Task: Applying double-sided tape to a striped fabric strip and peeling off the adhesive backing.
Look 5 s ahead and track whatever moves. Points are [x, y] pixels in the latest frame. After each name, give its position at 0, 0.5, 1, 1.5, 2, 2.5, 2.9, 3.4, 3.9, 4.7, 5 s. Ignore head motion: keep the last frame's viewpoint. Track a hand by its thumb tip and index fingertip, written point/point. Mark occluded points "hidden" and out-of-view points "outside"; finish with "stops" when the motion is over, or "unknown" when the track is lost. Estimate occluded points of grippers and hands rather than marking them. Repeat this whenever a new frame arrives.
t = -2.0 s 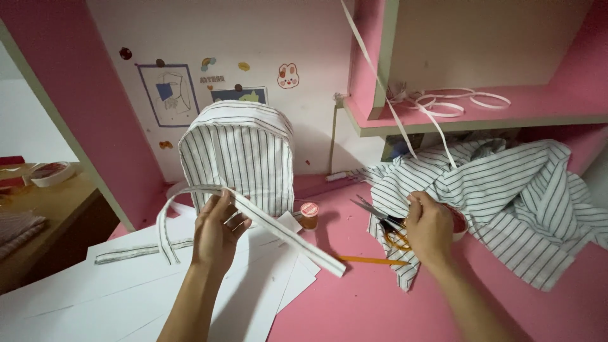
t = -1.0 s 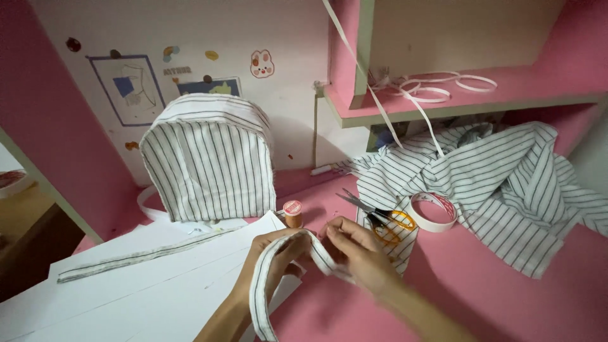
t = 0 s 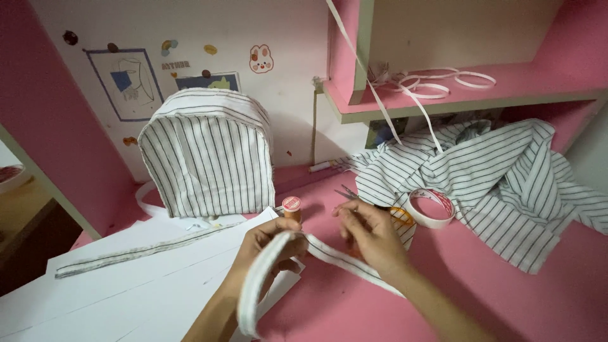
narrow striped fabric strip: [298, 237] [295, 223] [302, 224] [309, 225] [295, 241] [326, 251] [325, 252] [327, 253] [319, 242] [323, 251] [322, 233]
left hand: [301, 242]/[300, 232] [298, 230]/[297, 231] [307, 238]/[312, 230] [314, 258]/[316, 263] [293, 231]/[296, 236] [312, 241]/[319, 244] [298, 244]/[306, 247] [307, 246]/[314, 246] [312, 245]/[317, 259] [304, 240]/[310, 240] [307, 237]/[309, 241]
right hand: [340, 213]/[333, 220] [319, 238]/[311, 239] [325, 241]/[319, 246] [321, 231]/[316, 227] [334, 236]/[324, 237] [311, 238]/[302, 241] [314, 245]/[311, 251] [315, 244]/[311, 236] [316, 250]/[309, 246] [317, 244]/[318, 236] [318, 239]/[319, 238]

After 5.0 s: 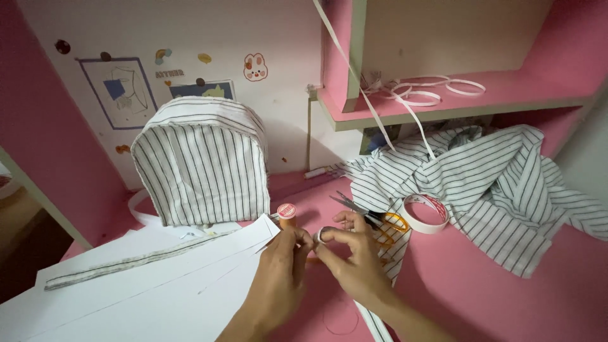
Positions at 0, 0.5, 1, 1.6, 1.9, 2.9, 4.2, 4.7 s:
narrow striped fabric strip: [318, 241] [316, 245] [330, 265] [333, 265] [327, 269] [320, 259] [325, 265] [314, 261]
left hand: [304, 246]/[306, 250] [308, 250]/[293, 254] [310, 248]/[314, 251] [316, 256]/[321, 262] [318, 268]/[311, 268] [322, 263]/[305, 270] [321, 263]/[331, 256] [320, 255]/[326, 250]
right hand: [314, 247]/[316, 247] [315, 254]/[319, 247] [316, 243]/[318, 242] [319, 236]/[316, 241] [318, 238]/[326, 239] [321, 243]/[313, 244] [318, 239]/[321, 251] [317, 250]/[318, 251]

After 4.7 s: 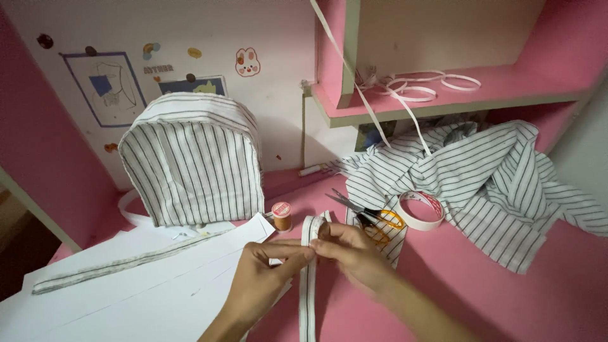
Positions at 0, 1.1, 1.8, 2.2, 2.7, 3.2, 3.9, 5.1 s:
narrow striped fabric strip: [309, 258] [308, 261] [301, 255] [304, 259] [291, 261] [289, 269] [283, 255] [292, 260]
left hand: [315, 252]/[321, 247] [308, 262]/[299, 240] [284, 243]/[290, 231] [294, 250]/[306, 261] [285, 265]/[313, 245] [245, 225]/[247, 189] [265, 235]/[240, 188] [323, 255]/[315, 244]
right hand: [312, 247]/[313, 248] [318, 239]/[320, 242] [306, 251]/[307, 250] [313, 256]/[307, 254] [311, 256]/[303, 251] [306, 260]/[304, 258] [321, 235]/[312, 222] [322, 241]/[314, 214]

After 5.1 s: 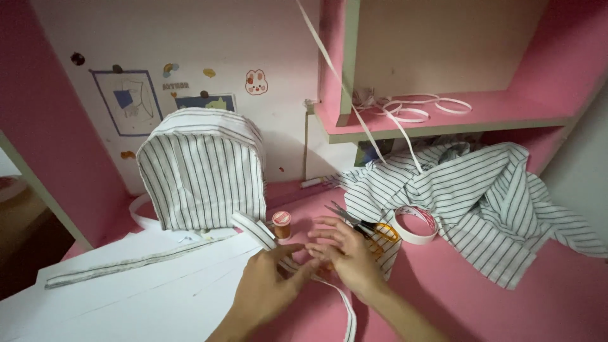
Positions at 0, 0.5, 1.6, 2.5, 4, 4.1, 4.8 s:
narrow striped fabric strip: [290, 265] [276, 263] [276, 273] [197, 258] [254, 255] stops
left hand: [319, 261]/[312, 251] [298, 262]/[305, 259] [291, 273]/[295, 280] [178, 213]/[177, 192] [268, 235]/[257, 193] [262, 232]/[246, 190] [264, 236]/[267, 228]
right hand: [319, 249]/[313, 223] [315, 240]/[322, 214] [300, 266]/[298, 268] [398, 200]/[396, 196] [340, 228]/[338, 223] [358, 211]/[355, 206] [388, 218]/[389, 208]

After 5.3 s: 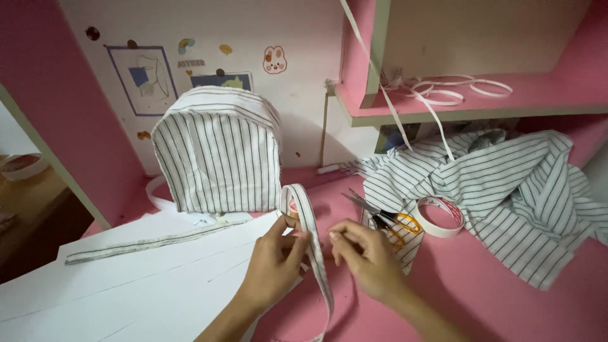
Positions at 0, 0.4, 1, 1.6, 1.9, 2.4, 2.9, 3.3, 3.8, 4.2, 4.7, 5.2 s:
narrow striped fabric strip: [312, 237] [317, 245] [316, 248] [314, 250] [312, 249] [310, 248] [312, 249] [322, 249] [309, 238] [306, 236] [316, 244] [311, 245]
left hand: [310, 233]/[305, 240] [312, 234]/[306, 240] [312, 233]/[319, 240] [310, 236]/[314, 238] [307, 234]/[310, 238] [305, 232]/[310, 239] [307, 236]/[312, 238] [310, 253]/[319, 244] [306, 230]/[309, 236] [303, 229]/[310, 234] [314, 238]/[319, 241] [311, 237]/[306, 248]
right hand: [333, 240]/[325, 248] [323, 247]/[322, 258] [328, 244]/[322, 255] [324, 246]/[318, 256] [323, 246]/[315, 252] [323, 248]/[312, 249] [320, 250]/[312, 252] [327, 250]/[329, 263] [322, 246]/[321, 253] [328, 234]/[322, 239] [328, 243]/[323, 242] [334, 232]/[333, 233]

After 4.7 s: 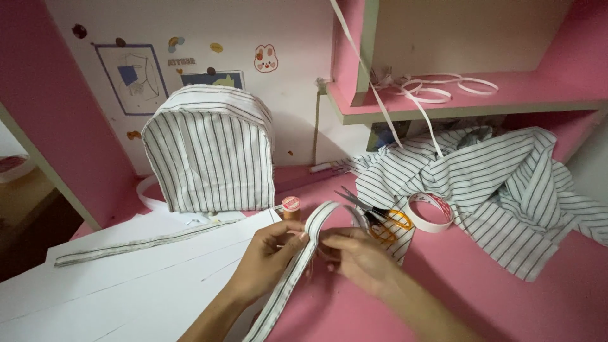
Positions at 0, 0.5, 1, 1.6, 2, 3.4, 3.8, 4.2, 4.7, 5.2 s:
narrow striped fabric strip: [310, 241] [304, 242] [231, 193] [160, 178] [111, 188] [301, 222] [289, 213] [312, 234] [306, 240] [303, 235]
left hand: [307, 235]/[312, 238] [305, 235]/[299, 245] [229, 200]/[231, 200] [155, 189]/[159, 200] [114, 200]/[113, 199] [298, 227]/[307, 226] [283, 219]/[292, 214] [302, 235]/[310, 239] [322, 248]/[314, 264] [317, 247]/[297, 265]
right hand: [321, 240]/[317, 240] [327, 229]/[326, 230] [388, 198]/[382, 193] [454, 187]/[454, 186] [485, 174]/[483, 172] [318, 238]/[316, 239] [325, 239]/[327, 243] [328, 233]/[319, 224] [317, 237]/[307, 226] [319, 246]/[312, 240]

